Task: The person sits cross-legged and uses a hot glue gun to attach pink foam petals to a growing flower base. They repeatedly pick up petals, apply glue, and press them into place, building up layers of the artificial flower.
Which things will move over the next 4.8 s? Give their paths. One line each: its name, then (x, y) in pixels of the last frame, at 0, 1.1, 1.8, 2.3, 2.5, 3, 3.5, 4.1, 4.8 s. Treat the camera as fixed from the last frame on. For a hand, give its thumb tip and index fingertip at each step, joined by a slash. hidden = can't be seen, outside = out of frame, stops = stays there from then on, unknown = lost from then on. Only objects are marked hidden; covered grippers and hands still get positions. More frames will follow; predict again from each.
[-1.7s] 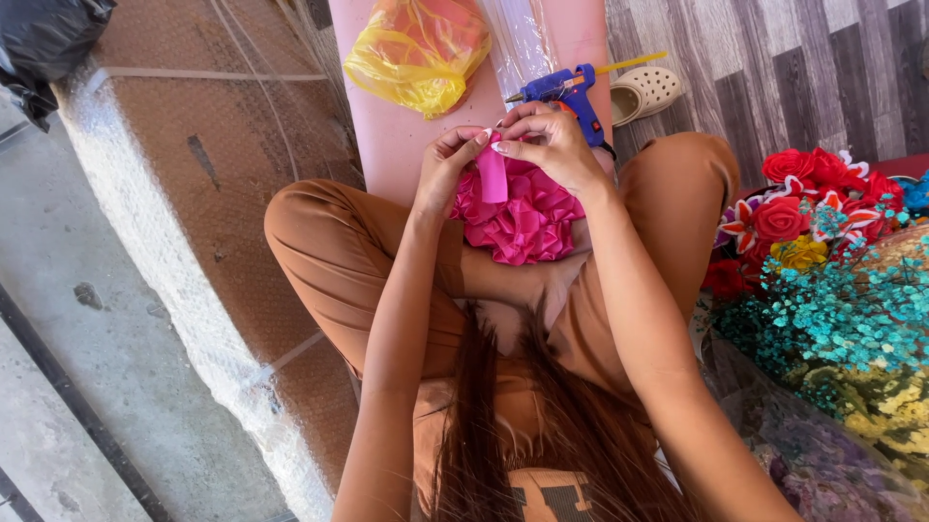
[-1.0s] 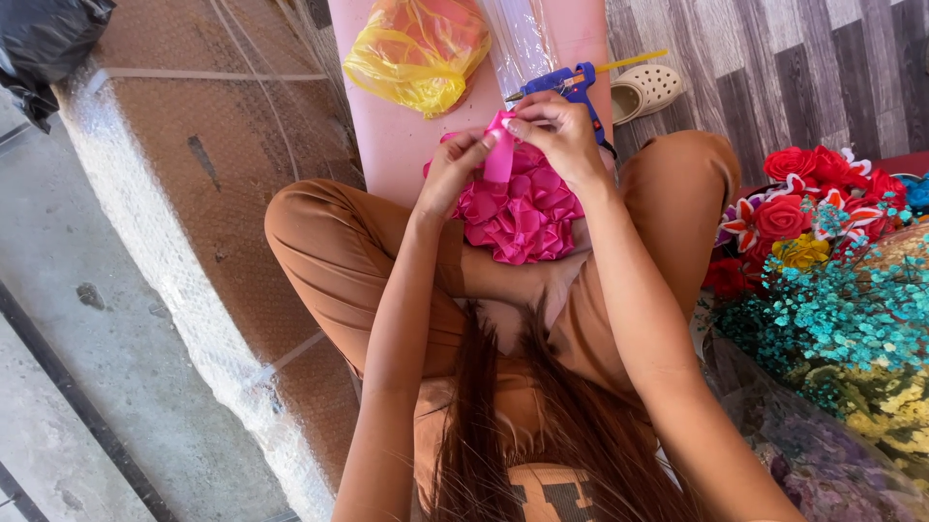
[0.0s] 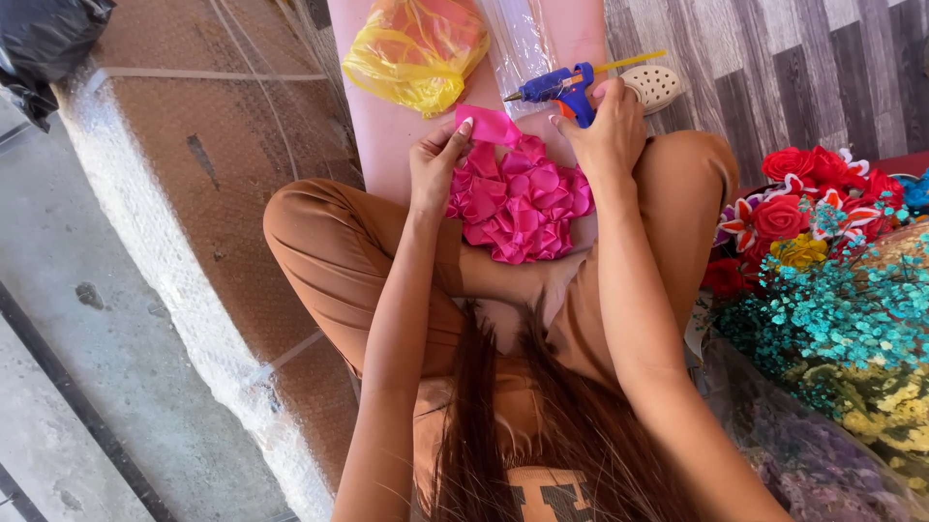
blue hot glue gun: (565, 87) (542, 78) (541, 77) (549, 79) stops
pink ribbon petal piece: (486, 125) (494, 136) (494, 138) (497, 139) (498, 138) (498, 141) (498, 139) (497, 142) (499, 154)
left hand: (467, 126)/(471, 117) (479, 130)/(481, 118) (482, 132)/(483, 120) (483, 133)/(485, 122) (482, 132)/(485, 122) (486, 134)/(491, 128) (482, 130)/(488, 133) (481, 128)/(488, 136) (476, 133)/(483, 135)
right hand: (554, 119)/(598, 97) (542, 103)/(563, 78) (543, 101)/(561, 74) (544, 102)/(574, 77) (548, 109)/(573, 86) (511, 137)/(520, 95) (499, 135)/(500, 110) (492, 135)/(497, 115) (497, 139)/(495, 126)

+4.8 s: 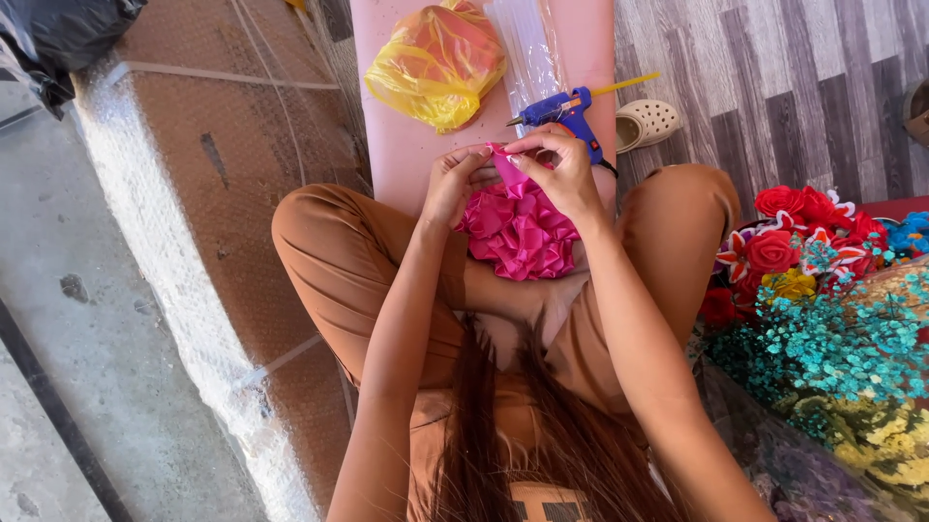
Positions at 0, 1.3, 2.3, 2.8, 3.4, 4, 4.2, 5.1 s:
pink ribbon petal piece: (509, 171) (507, 177) (511, 170) (515, 168) (527, 159) (522, 160) (521, 161) (520, 151)
left hand: (488, 150)/(494, 152) (495, 149)/(498, 154) (506, 169)/(505, 138) (508, 170)/(465, 95) (478, 132)/(491, 142) (512, 154)/(514, 161) (517, 160)/(516, 160) (503, 146)/(510, 146)
right hand: (510, 157)/(509, 145) (515, 170)/(507, 163) (517, 159)/(513, 155) (517, 158)/(523, 116) (524, 154)/(531, 111) (521, 155)/(524, 119) (518, 157)/(520, 124) (524, 146)/(528, 137)

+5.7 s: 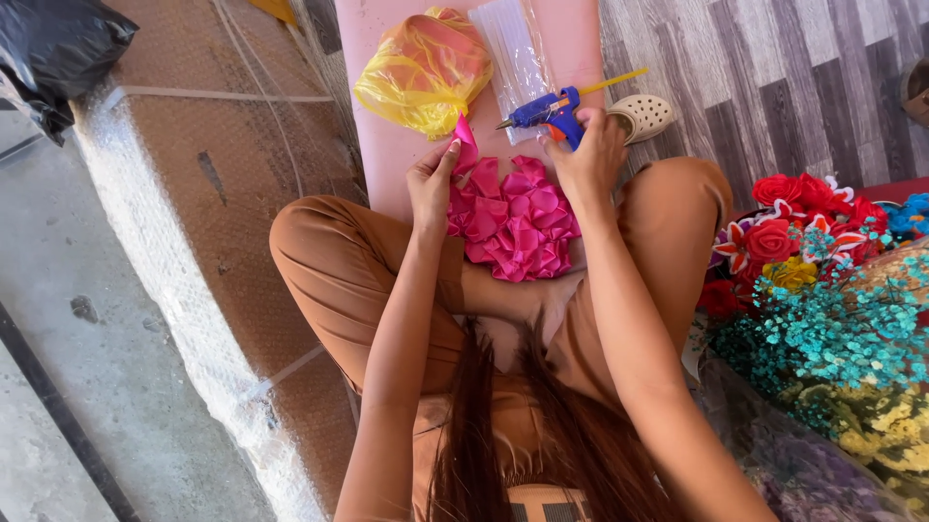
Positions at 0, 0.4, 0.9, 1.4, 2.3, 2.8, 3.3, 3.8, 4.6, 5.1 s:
blue hot glue gun: (552, 110) (543, 104) (526, 115) (528, 115) (529, 113) (529, 111) (550, 116) stops
pink ribbon petal piece: (464, 144) (466, 143) (472, 141) (475, 142) (477, 143) (478, 146) (478, 149) (498, 154) (500, 168) (499, 171)
left hand: (457, 144)/(461, 143) (457, 146)/(459, 143) (468, 152)/(469, 145) (470, 154)/(471, 146) (472, 155)/(473, 145) (473, 155)/(473, 146) (477, 155)/(472, 144) (495, 166)/(491, 152) (490, 159)/(496, 164) (490, 160)/(496, 163)
right hand: (544, 143)/(581, 119) (535, 132)/(567, 109) (521, 138)/(545, 111) (525, 139)/(548, 110) (526, 138)/(550, 109) (530, 134)/(551, 105) (544, 140)/(576, 119) (505, 146)/(510, 134) (502, 164)/(498, 146) (499, 163)/(497, 142)

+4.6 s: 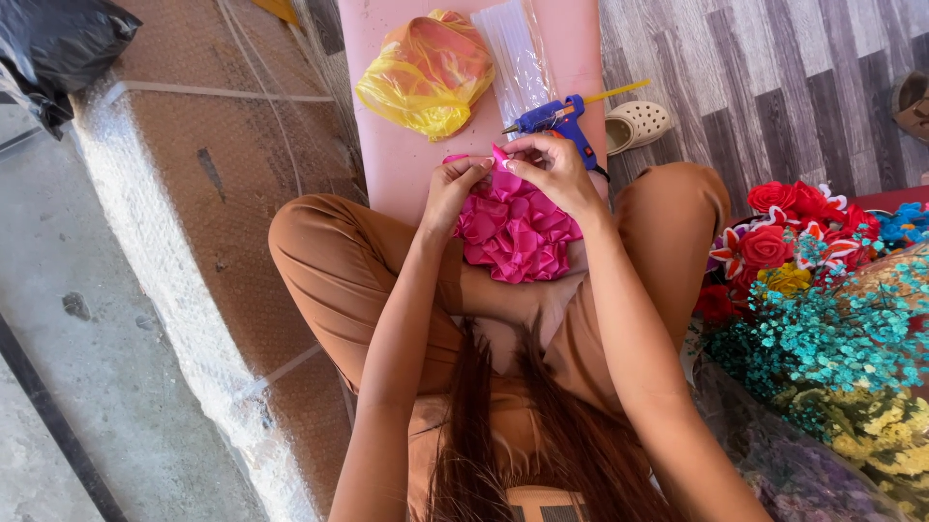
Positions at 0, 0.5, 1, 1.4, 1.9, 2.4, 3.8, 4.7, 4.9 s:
right hand: (504, 166)/(501, 147) (502, 164)/(501, 144) (503, 163)/(498, 148) (502, 161)/(494, 150) (502, 158)/(495, 147) (504, 159)/(494, 147) (504, 155)/(504, 145) (511, 147)/(507, 143) (497, 161)/(500, 155)

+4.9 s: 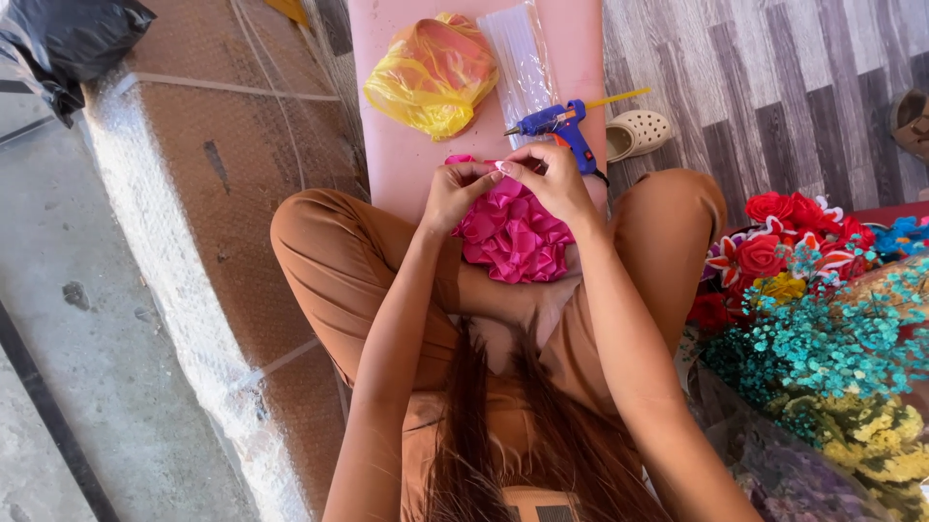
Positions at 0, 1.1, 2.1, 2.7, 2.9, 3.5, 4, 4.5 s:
pink ribbon petal piece: hidden hidden (396, 99) (445, 135) (476, 150) (508, 155) (495, 155) (469, 147)
left hand: (501, 174)/(500, 170) (422, 103)/(411, 113) (386, 101)/(386, 107) (454, 129)/(448, 140) (485, 147)/(479, 164) (464, 137)/(459, 141) (489, 159)/(490, 162) (482, 151)/(477, 154)
right hand: (498, 163)/(502, 158) (494, 205)/(494, 198) (498, 214)/(494, 202) (486, 178)/(490, 145) (492, 164)/(496, 147) (512, 162)/(511, 157) (508, 161)/(508, 161) (548, 152)/(582, 126)

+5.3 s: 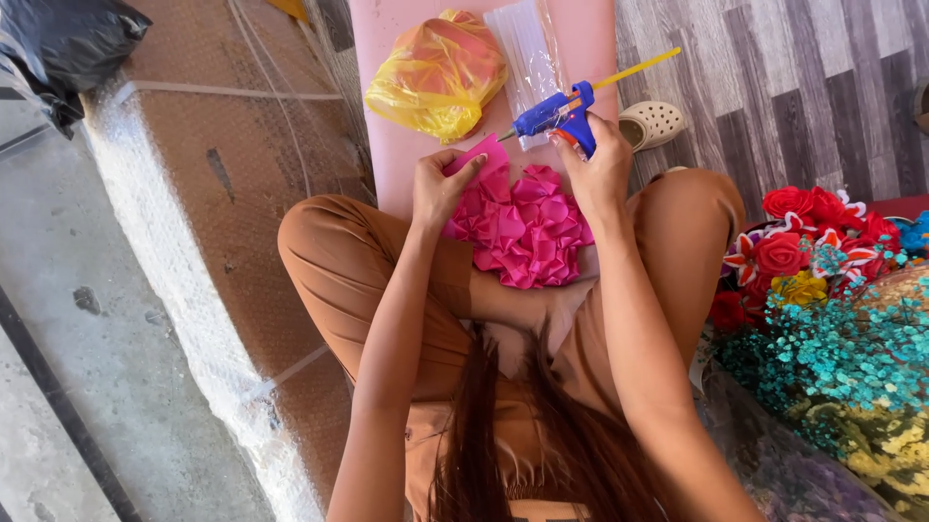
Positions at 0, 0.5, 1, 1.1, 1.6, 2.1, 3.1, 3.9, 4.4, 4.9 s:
right hand: (549, 139)/(577, 112) (555, 136)/(580, 110) (554, 135)/(580, 109) (555, 136)/(581, 110) (555, 135)/(583, 109) (555, 136)/(584, 107) (552, 131)/(566, 117) outside/(882, 348) (847, 520)/outside (665, 426)/(664, 435)

